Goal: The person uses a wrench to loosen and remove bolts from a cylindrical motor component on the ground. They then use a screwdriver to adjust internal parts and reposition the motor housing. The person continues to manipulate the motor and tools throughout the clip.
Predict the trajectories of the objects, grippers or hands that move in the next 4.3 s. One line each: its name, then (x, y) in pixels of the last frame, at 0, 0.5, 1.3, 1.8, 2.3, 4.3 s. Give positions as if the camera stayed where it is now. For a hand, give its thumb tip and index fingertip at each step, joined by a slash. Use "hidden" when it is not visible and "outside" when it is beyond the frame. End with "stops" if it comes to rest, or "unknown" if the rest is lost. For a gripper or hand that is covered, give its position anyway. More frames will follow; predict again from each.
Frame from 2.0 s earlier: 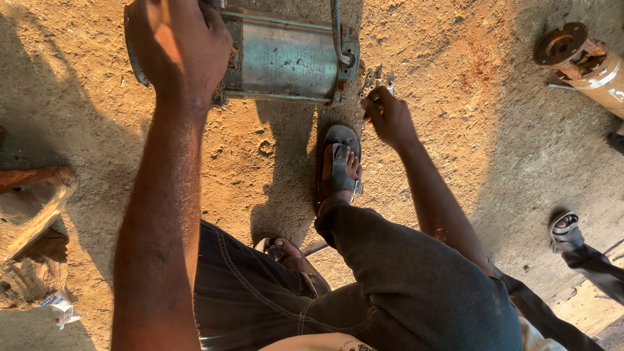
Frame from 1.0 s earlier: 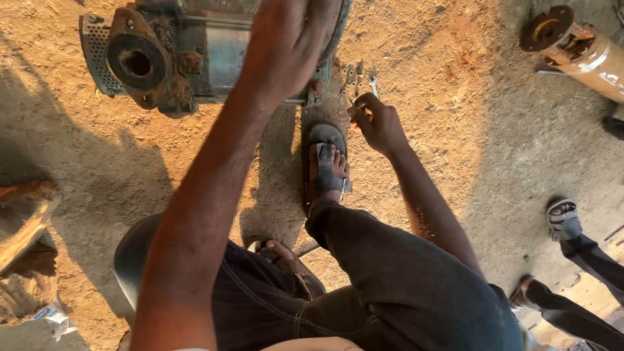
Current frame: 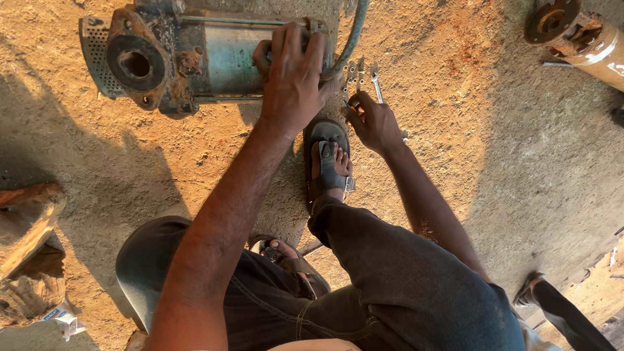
teal cylindrical pump motor: (210, 59) (205, 59) (197, 59) (197, 59) (250, 62) (212, 56)
grey power cable: (355, 31) (354, 18) (259, 38) (262, 43) (284, 10) (294, 22)
left hand: (339, 82)/(322, 42) (333, 68)/(310, 40) (287, 34)/(273, 34) (260, 40)/(262, 44) (234, 41)/(220, 21) (303, 30)/outside
right hand: (344, 111)/(352, 105) (341, 113)/(349, 107) (343, 92)/(348, 88) (350, 83)/(351, 83) (309, 60)/(319, 43) (341, 129)/(343, 117)

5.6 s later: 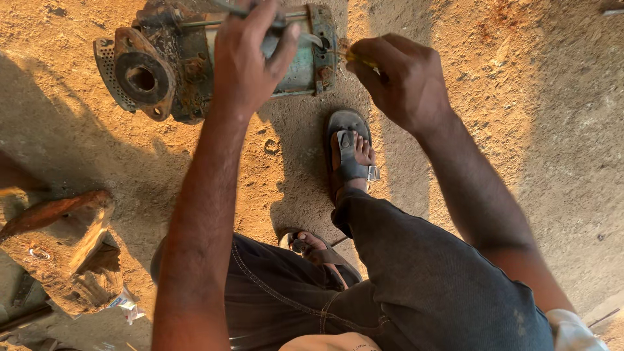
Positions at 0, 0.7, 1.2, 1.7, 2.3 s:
grey power cable: (275, 23) hidden hidden hidden (249, 78)
small yellow screwdriver: (359, 59) (345, 55) (351, 44) (350, 45) (343, 64)
right hand: (350, 63)/(358, 54) (348, 62)/(337, 56) (353, 49)/(360, 48) (355, 41)/(356, 59) (341, 71)/(351, 66)

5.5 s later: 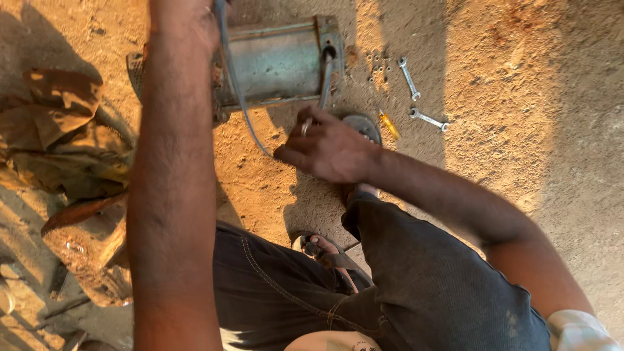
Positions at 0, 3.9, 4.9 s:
teal cylindrical pump motor: (249, 68) (218, 53) (229, 55)
grey power cable: (265, 151) outside outside
left hand: outside (173, 45)/(168, 55) (166, 37)/(162, 50)
right hand: (291, 152)/(276, 146) (401, 153)/(455, 123) (405, 153)/(459, 122)

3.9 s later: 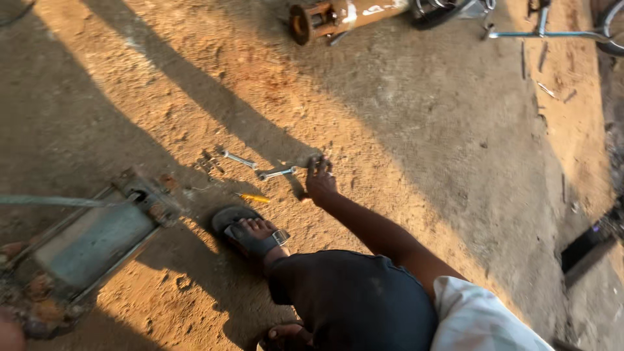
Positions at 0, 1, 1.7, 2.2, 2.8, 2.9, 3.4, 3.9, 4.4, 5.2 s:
teal cylindrical pump motor: (78, 249) (86, 245) (90, 239) (89, 242) (92, 247) (91, 246) (92, 245) (90, 244) (99, 243) (98, 255)
left hand: (18, 280)/(19, 292) (2, 281)/(6, 295) (1, 276)/outside (4, 274)/outside (4, 286)/outside (4, 287)/outside (4, 278)/outside (0, 273)/outside outside outside
right hand: (298, 200)/(313, 153) (300, 198)/(314, 151) (298, 195)/(313, 150) (301, 196)/(314, 151) (305, 192)/(314, 154) (306, 191)/(314, 153) (301, 198)/(315, 151) (301, 196)/(314, 150) (309, 195)/(323, 146) (261, 199)/(259, 181)

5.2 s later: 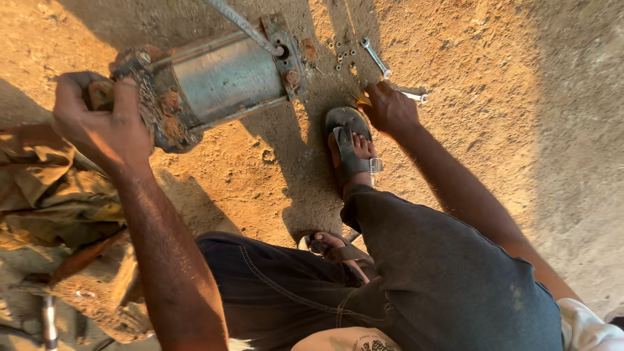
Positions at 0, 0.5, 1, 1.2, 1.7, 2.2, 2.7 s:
teal cylindrical pump motor: (207, 86) (204, 86) (207, 85) (213, 84) (212, 84) (193, 85) (200, 88)
small yellow screwdriver: (363, 99) (361, 105) (367, 103) (372, 98) (370, 102) (362, 113) (362, 113)
left hand: (118, 93)/(107, 96) (119, 96)/(107, 103) (108, 85)/(108, 94) (62, 82)/(111, 83) (97, 74)/(110, 92) (108, 72)/(112, 87) (85, 70)/(95, 75)
right hand: (358, 109)/(366, 90) (363, 109)/(362, 92) (364, 108)/(367, 95) (372, 106)/(370, 91) (372, 101)/(365, 89) (386, 94)/(391, 74) (417, 86)/(433, 69)

